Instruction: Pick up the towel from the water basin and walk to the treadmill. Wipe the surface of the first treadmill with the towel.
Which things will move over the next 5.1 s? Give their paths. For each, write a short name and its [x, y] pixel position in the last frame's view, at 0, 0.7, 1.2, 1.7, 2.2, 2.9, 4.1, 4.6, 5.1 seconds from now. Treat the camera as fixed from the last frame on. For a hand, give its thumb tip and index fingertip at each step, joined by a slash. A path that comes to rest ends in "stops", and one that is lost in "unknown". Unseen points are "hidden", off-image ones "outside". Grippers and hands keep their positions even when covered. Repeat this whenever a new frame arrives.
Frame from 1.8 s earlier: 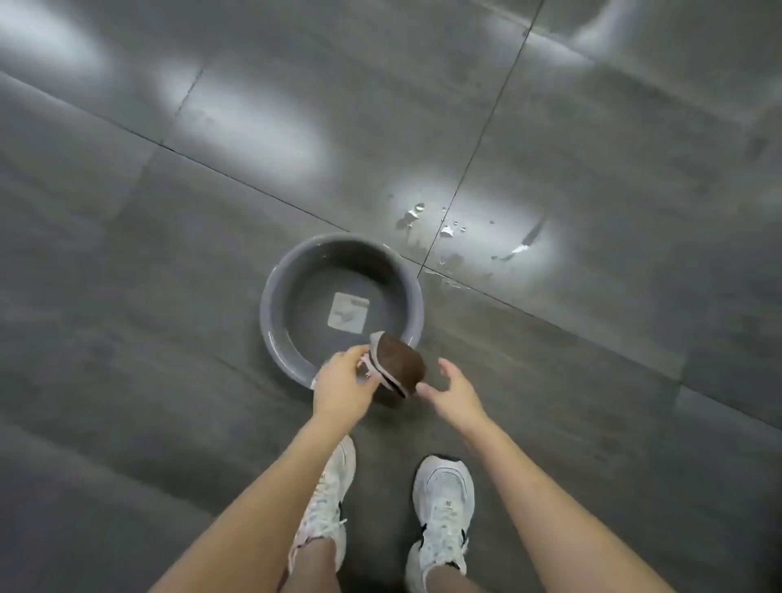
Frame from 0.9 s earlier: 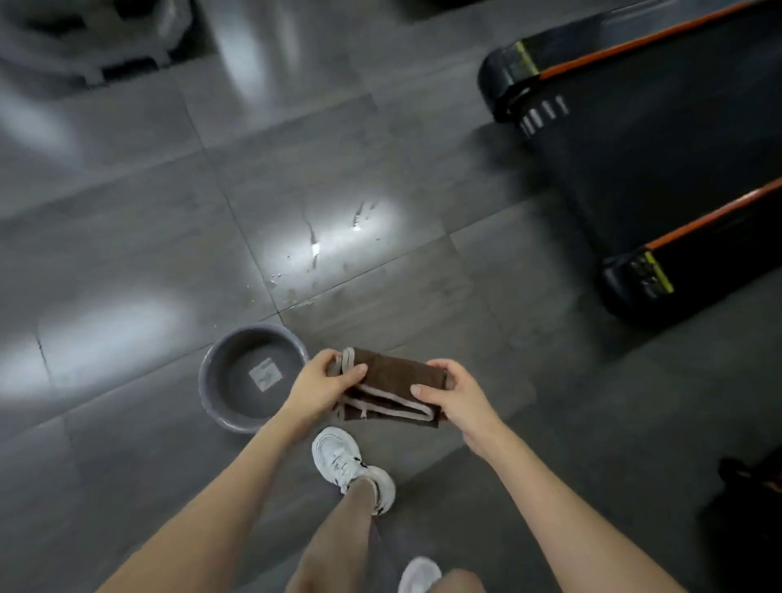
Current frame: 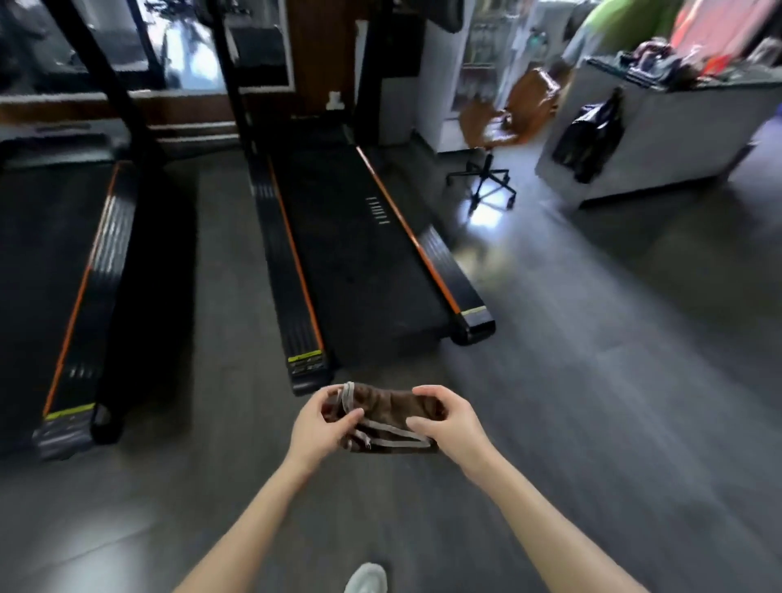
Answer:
brown towel with gray trim: [387, 418] [588, 255] [551, 180] [521, 129] [475, 137] [386, 181] [345, 174] [333, 153] [329, 155]
left hand: [365, 414]/[352, 393] [570, 250]/[557, 244] [540, 179]/[526, 176] [516, 127]/[504, 127] [474, 143]/[468, 144] [386, 188]/[381, 191] [344, 174]/[339, 177] [344, 174]/[340, 177] [341, 168]/[330, 173]
right hand: [407, 421]/[410, 392] [607, 258]/[599, 241] [562, 179]/[553, 169] [527, 127]/[517, 120] [475, 132]/[465, 132] [385, 175]/[379, 177] [354, 177]/[346, 179] [336, 157]/[331, 157] [333, 155]/[326, 154]

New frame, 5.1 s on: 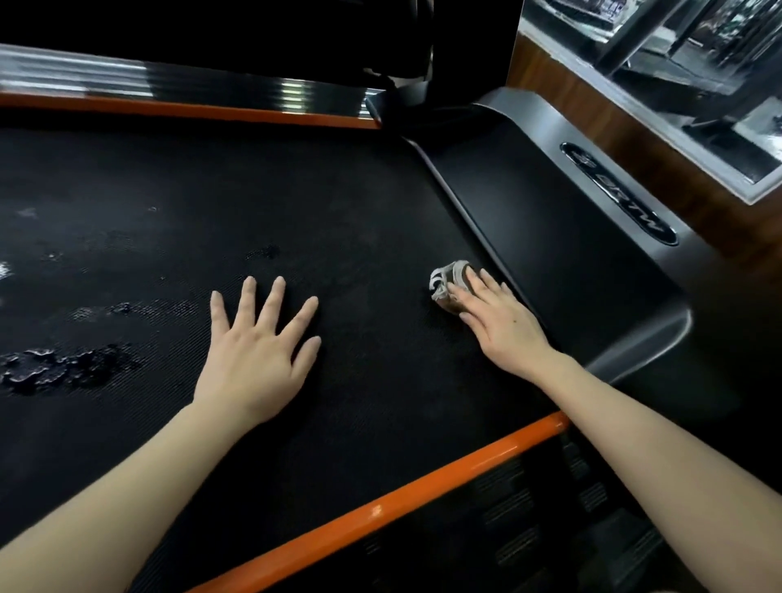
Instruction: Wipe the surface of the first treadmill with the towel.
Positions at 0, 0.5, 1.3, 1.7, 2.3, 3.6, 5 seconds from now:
brown towel with gray trim: [459, 291] [475, 306] [444, 230] [429, 203] [404, 170] [319, 163] [409, 249]
left hand: [319, 336]/[310, 297] [316, 339]/[304, 305] [328, 252]/[320, 220] [327, 251]/[319, 222] [307, 215]/[307, 187] [304, 214]/[295, 190] [192, 255]/[189, 218]
right hand: [463, 306]/[452, 275] [479, 326]/[464, 298] [449, 239]/[444, 214] [433, 211]/[431, 186] [399, 177]/[402, 151] [319, 170]/[303, 148] [415, 264]/[398, 234]

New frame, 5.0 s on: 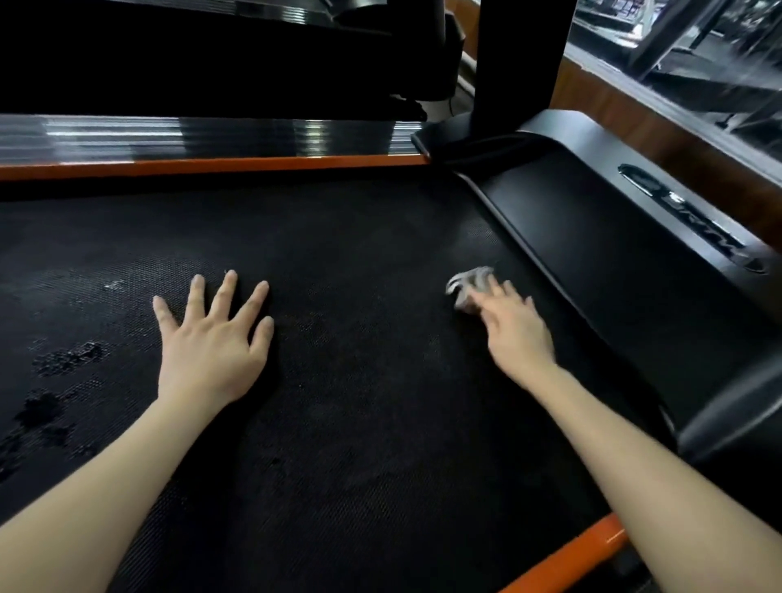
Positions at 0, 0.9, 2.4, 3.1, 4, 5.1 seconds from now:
brown towel with gray trim: [478, 292] [395, 407] [379, 267] [253, 262] [223, 205] [238, 289]
left hand: [269, 316]/[261, 277] [270, 315]/[260, 277] [221, 290]/[211, 259] [203, 292]/[184, 261] [168, 258]/[169, 228] [170, 270]/[162, 236]
right hand: [485, 308]/[464, 277] [394, 444]/[375, 396] [372, 281]/[363, 257] [271, 271]/[239, 258] [224, 208]/[204, 186] [254, 296]/[214, 276]

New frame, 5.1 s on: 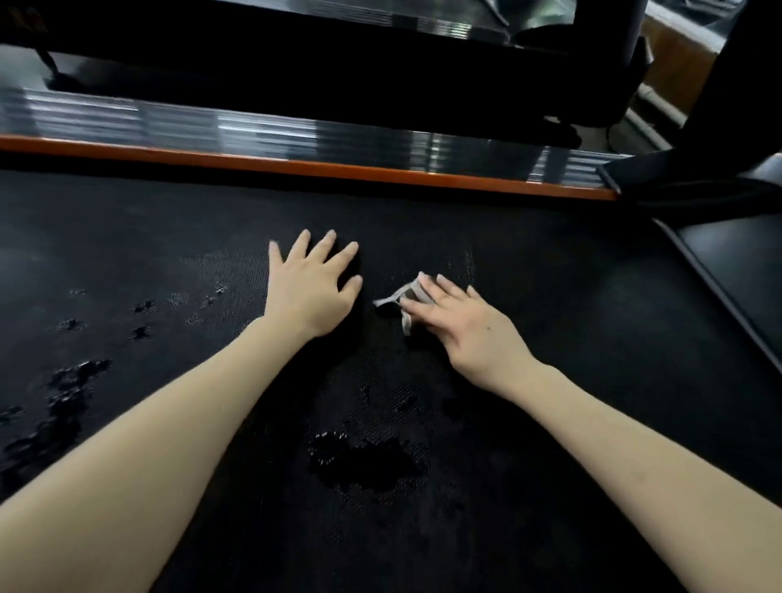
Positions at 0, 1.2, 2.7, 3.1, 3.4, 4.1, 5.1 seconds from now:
brown towel with gray trim: [418, 304] [433, 515] [523, 264] [460, 408] [440, 454] [367, 566] [356, 368]
left hand: [359, 272]/[354, 238] [318, 350]/[317, 305] [321, 352]/[319, 305] [318, 352]/[318, 305] [319, 347]/[318, 303] [286, 350]/[288, 311] [172, 414]/[186, 364]
right hand: [432, 316]/[399, 288] [444, 535]/[394, 499] [507, 263]/[513, 230] [487, 451]/[456, 397] [456, 516]/[435, 449] outside/[336, 550] [334, 393]/[342, 344]

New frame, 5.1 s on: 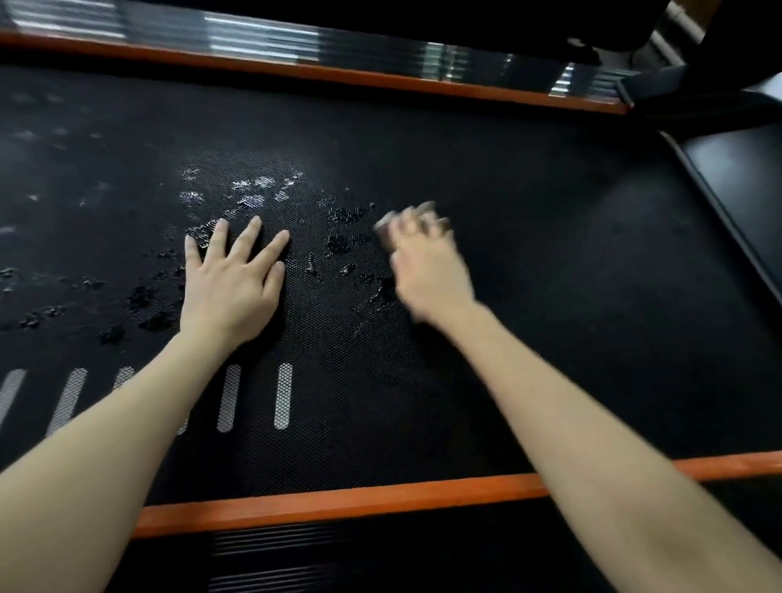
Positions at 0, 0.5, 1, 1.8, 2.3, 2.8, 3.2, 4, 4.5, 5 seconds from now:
brown towel with gray trim: [412, 236] [418, 263] [407, 389] [370, 330] [375, 316] [489, 179] [407, 192] [430, 132] [341, 160] [336, 212]
left hand: [280, 262]/[283, 230] [280, 261]/[284, 228] [281, 261]/[284, 227] [276, 261]/[280, 229] [282, 263]/[282, 233] [313, 184]/[308, 160] [319, 189]/[315, 169] [319, 187]/[313, 169] [301, 176]/[299, 160] [243, 189]/[249, 174]
right hand: [397, 251]/[399, 220] [407, 283]/[403, 253] [413, 433]/[381, 401] [377, 367]/[353, 331] [384, 358]/[356, 323] [478, 178]/[485, 151] [406, 217]/[392, 191] [423, 133]/[418, 103] [337, 172]/[323, 142] [333, 222]/[314, 191]

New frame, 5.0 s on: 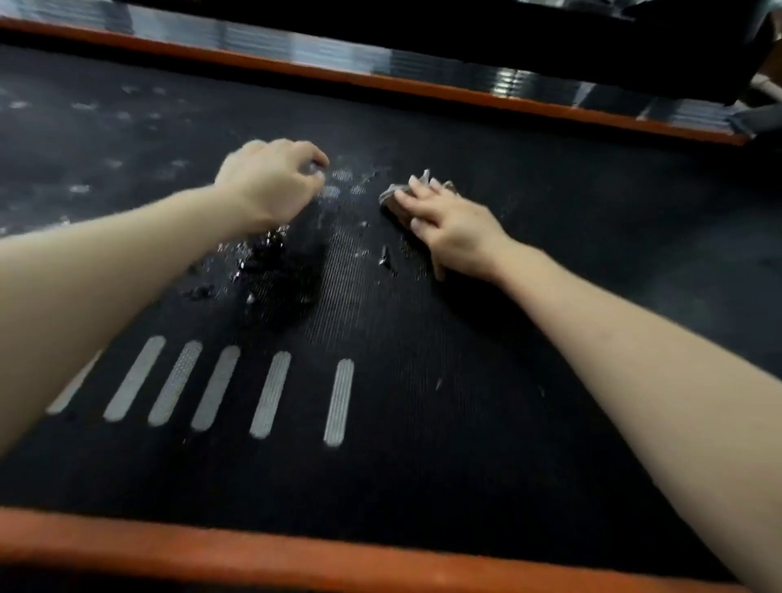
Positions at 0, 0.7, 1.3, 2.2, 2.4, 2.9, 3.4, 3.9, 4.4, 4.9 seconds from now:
brown towel with gray trim: [415, 207] [444, 232] [402, 327] [469, 288] [438, 219] [450, 174] [452, 148] [460, 136] [321, 110] [279, 214]
left hand: [321, 167]/[329, 156] [251, 242]/[261, 213] [239, 247]/[257, 215] [238, 190]/[248, 172] [243, 180]/[255, 155] [245, 189]/[258, 179] [246, 189]/[258, 180] [246, 189]/[258, 177] [243, 187]/[257, 178] [228, 184]/[245, 163]
right hand: [412, 216]/[394, 183] [438, 239]/[425, 204] [399, 354]/[395, 299] [452, 287]/[472, 245] [420, 217]/[438, 182] [442, 176]/[452, 146] [445, 147]/[456, 118] [452, 139]/[457, 112] [312, 118]/[311, 91] [266, 246]/[267, 217]

